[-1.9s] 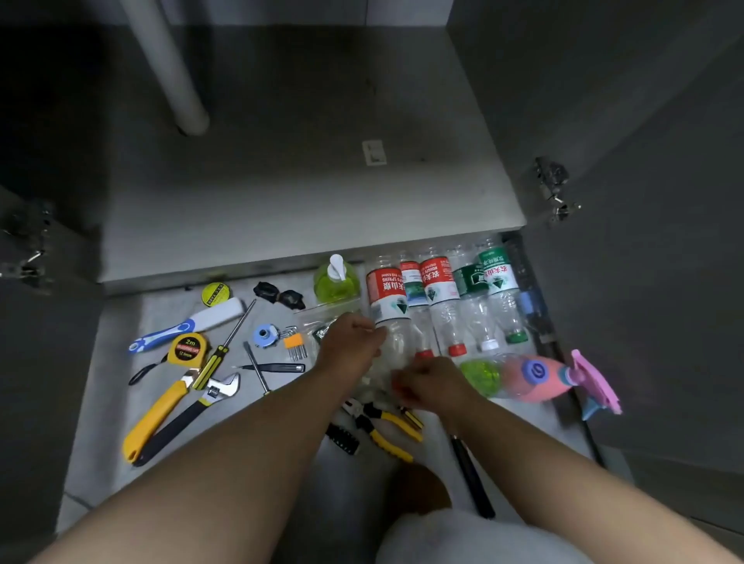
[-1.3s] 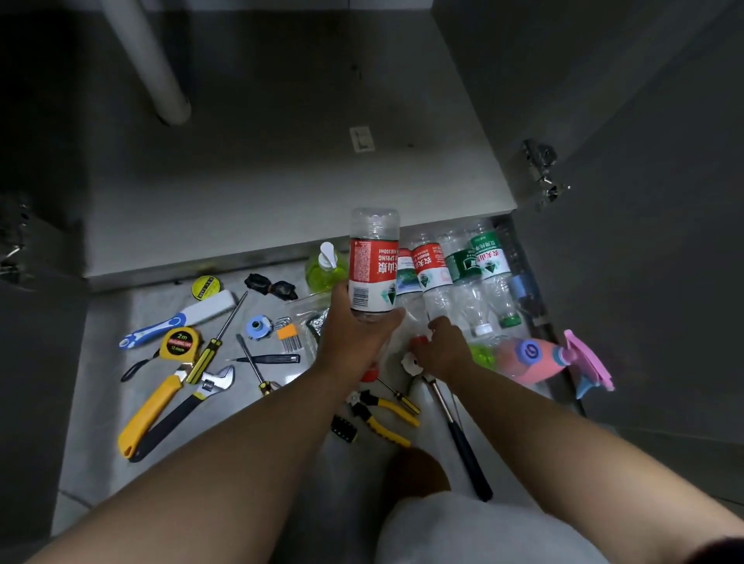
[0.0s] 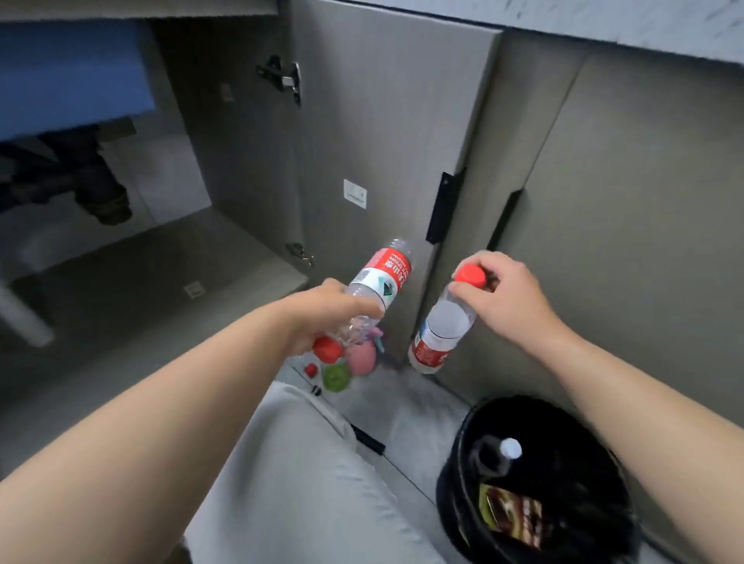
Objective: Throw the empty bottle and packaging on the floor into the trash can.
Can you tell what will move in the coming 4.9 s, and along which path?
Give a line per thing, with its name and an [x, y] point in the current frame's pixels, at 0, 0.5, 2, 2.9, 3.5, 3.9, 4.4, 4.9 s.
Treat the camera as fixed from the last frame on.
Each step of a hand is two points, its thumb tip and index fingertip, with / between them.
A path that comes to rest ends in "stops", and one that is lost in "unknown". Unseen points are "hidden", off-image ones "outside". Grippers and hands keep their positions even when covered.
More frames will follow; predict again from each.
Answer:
clear bottle with red cap and red-white label: [372, 291] [471, 351] [507, 428] [498, 516] stops
clear bottle with red cap and red picture label: [444, 326] [538, 478] [510, 484] stops
clear bottle with red cap and red-white label: [284, 342] [284, 342] [284, 342] [284, 342] [284, 342] [284, 342] [280, 346] [252, 364]
left hand: [377, 313]/[359, 303] [475, 361]/[456, 353] [509, 402]/[503, 370] [462, 385]/[464, 390] [385, 324]/[384, 326] [250, 349]/[256, 351] [244, 370]/[247, 368] [256, 355]/[257, 363]
right hand: [447, 289]/[450, 282] [536, 439]/[540, 427] [519, 372]/[527, 364] [506, 507]/[500, 500] [443, 347]/[439, 350] [290, 347]/[287, 346] [280, 370]/[300, 342] [258, 385]/[265, 376]

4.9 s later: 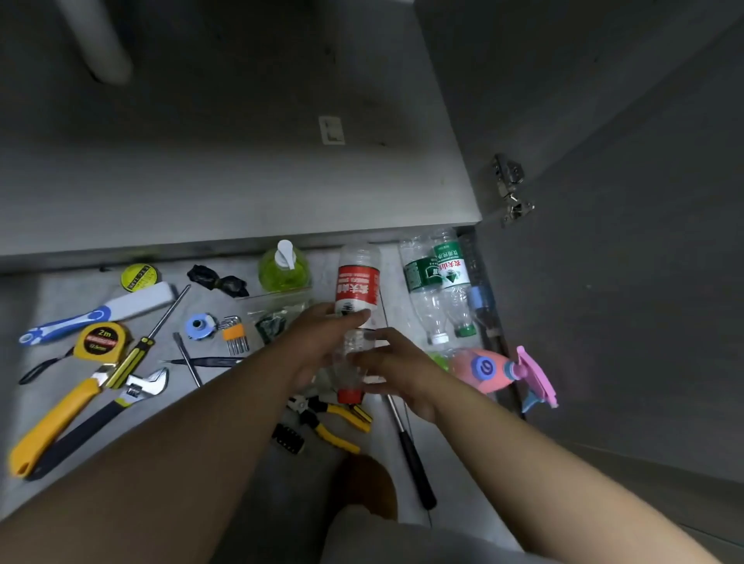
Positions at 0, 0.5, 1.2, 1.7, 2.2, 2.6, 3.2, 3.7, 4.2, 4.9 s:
clear bottle with red cap and red-white label: [355, 314] [347, 314] [386, 287] outside outside outside outside outside outside outside
clear bottle with white cap and dark green label: [425, 288] [419, 285] [441, 295] outside outside outside outside outside stops
left hand: [372, 312]/[360, 310] [358, 311]/[353, 310] [407, 306]/[402, 308] outside outside outside outside outside outside outside
right hand: [350, 357]/[360, 339] [404, 300]/[447, 284] [439, 311]/[469, 310] outside outside outside outside outside outside outside

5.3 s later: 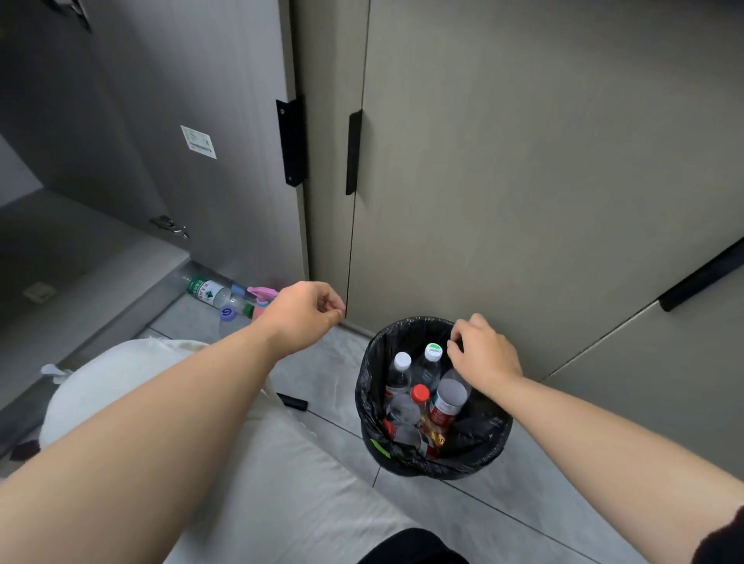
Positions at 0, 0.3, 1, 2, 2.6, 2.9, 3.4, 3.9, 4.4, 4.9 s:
clear bottle with green cap and green-white label: [215, 294] [215, 294] [202, 294] [165, 340] [170, 345] [168, 352] [153, 333] [182, 276] [357, 298] [365, 306]
clear bottle with blue label: [237, 290] [237, 290] [237, 290] [237, 290] [220, 301] [214, 319] [175, 281] [238, 224] [462, 325] [454, 411]
left hand: [336, 312]/[341, 316] [283, 300]/[278, 304] [133, 329]/[141, 325] [158, 337]/[149, 340] [164, 342]/[155, 346] [164, 347]/[153, 353] [139, 326]/[145, 336] [155, 270]/[135, 260] [357, 278]/[327, 281] [367, 284]/[350, 282]
right hand: [448, 338]/[454, 340] [356, 292]/[351, 291] [206, 297]/[204, 294] [171, 321]/[190, 315] [201, 314]/[204, 285] [204, 335]/[220, 310] [161, 285]/[183, 252] [228, 228]/[251, 196] [457, 294]/[461, 287] [454, 393]/[454, 378]

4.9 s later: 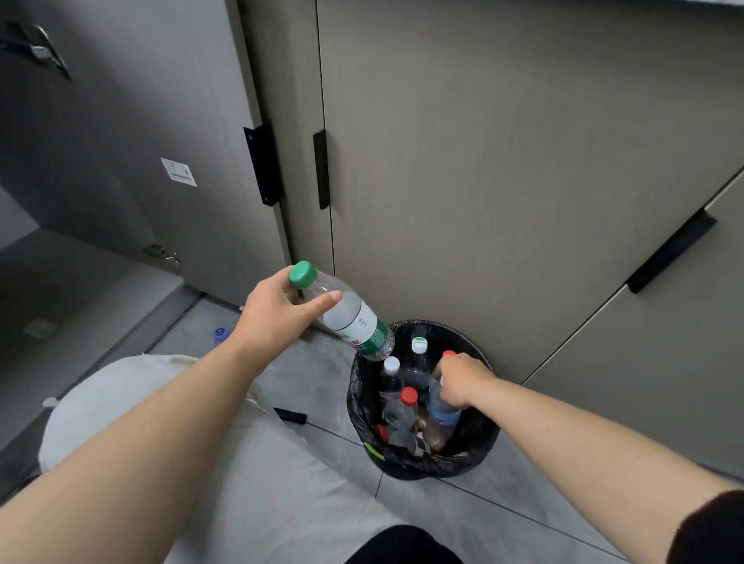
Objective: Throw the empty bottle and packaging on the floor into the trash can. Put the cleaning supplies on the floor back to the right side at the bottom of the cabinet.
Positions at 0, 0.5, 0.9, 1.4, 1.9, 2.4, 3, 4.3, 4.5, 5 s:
clear bottle with green cap and green-white label: [345, 314] [353, 315] [353, 324] [382, 350] [428, 354] [416, 364] [416, 411] hidden hidden hidden
clear bottle with blue label: [443, 409] [449, 430] [447, 436] [447, 436] [447, 436] [447, 436] [447, 436] hidden hidden hidden
pink spray bottle: [258, 331] [258, 331] [258, 331] [258, 331] [258, 331] [258, 331] [258, 331] [258, 331] [257, 331] [201, 313]
left hand: [340, 292]/[325, 292] [347, 301]/[337, 282] [354, 310]/[349, 291] [373, 341]/[368, 313] [364, 328]/[361, 316] [359, 329]/[357, 322] [343, 330]/[350, 329] [88, 349]/[90, 341] [62, 376]/[63, 357] [52, 400]/[54, 389]
right hand: [443, 391]/[443, 377] [454, 435]/[460, 412] [419, 332]/[417, 336] [356, 320]/[361, 298] [413, 332]/[415, 317] [425, 332]/[430, 323] [429, 397]/[428, 388] [249, 317]/[254, 305] [248, 312]/[257, 304] [201, 289]/[212, 289]

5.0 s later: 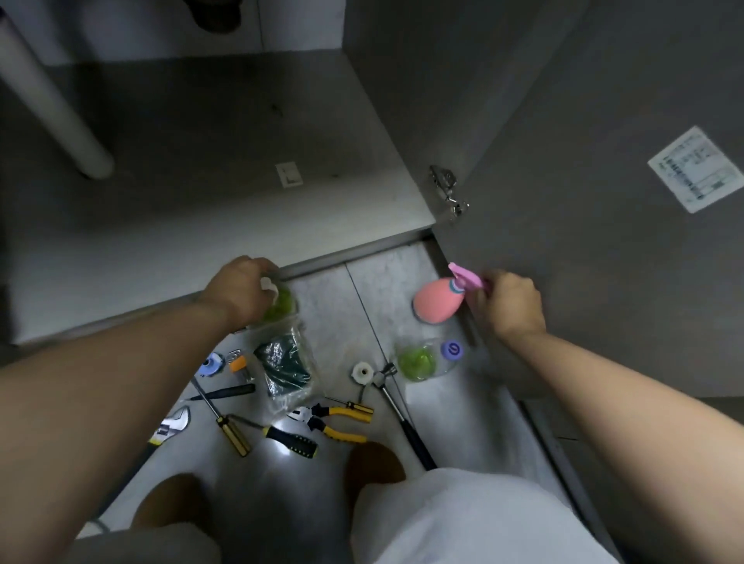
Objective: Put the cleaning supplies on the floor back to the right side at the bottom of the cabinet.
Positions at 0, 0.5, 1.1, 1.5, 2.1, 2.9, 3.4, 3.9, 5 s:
pink spray bottle: [442, 298] [417, 255] stops
green soap pump bottle: [276, 301] [277, 300] [338, 285] [375, 285] [433, 298] [428, 292] stops
blue-capped bottle of green liquid: [428, 359] [428, 359] [428, 359] [428, 359] [428, 359] [428, 359] [446, 333] [447, 321] [449, 325]
claw hammer with black handle: [403, 422] [403, 422] [403, 422] [403, 422] [403, 422] [403, 422] [403, 422] [403, 422] [423, 395]
bagged yellow-green sponges: [284, 365] [284, 365] [284, 365] [284, 365] [284, 365] [284, 365] [284, 365] [284, 365] [304, 359]
left hand: [270, 288]/[276, 271] [274, 289]/[280, 283] [345, 254]/[351, 252] [370, 258]/[394, 243] [334, 270]/[350, 268] [337, 279]/[352, 276] [335, 282]/[351, 281] [325, 285]/[340, 283] [306, 355]/[270, 322]
right hand: [477, 286]/[484, 292] [428, 229]/[445, 239] [381, 271]/[383, 250] [395, 252]/[407, 263] [450, 274]/[468, 277] [419, 326]/[449, 333] [463, 321]/[467, 312] [474, 303]/[476, 299] [420, 417]/[439, 415]

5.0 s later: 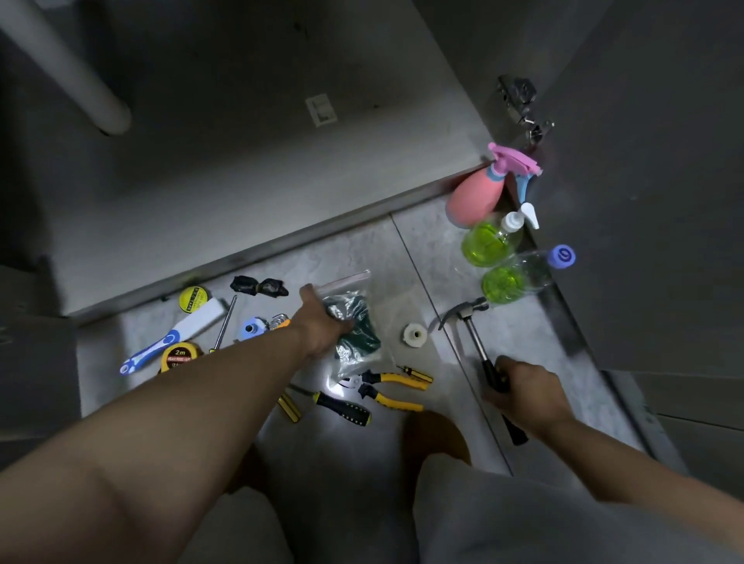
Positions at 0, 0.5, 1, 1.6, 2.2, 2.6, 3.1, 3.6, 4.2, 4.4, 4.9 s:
claw hammer with black handle: [487, 364] [412, 295] [319, 338] [318, 341] [316, 423] [316, 423] [316, 423] [316, 423] [316, 423] [316, 423] [313, 327]
bagged yellow-green sponges: [351, 324] [377, 307] [375, 305] [364, 303] [533, 163] hidden hidden hidden [446, 237] [448, 235] [435, 227]
left hand: [352, 320]/[312, 285] [343, 250]/[352, 283] [320, 326]/[326, 332] [316, 303]/[313, 312] [482, 104]/[487, 142] unknown
right hand: [483, 387]/[506, 386] [407, 324]/[428, 323] [384, 293]/[410, 275] [358, 309]/[368, 294] [536, 175]/[474, 154] unknown

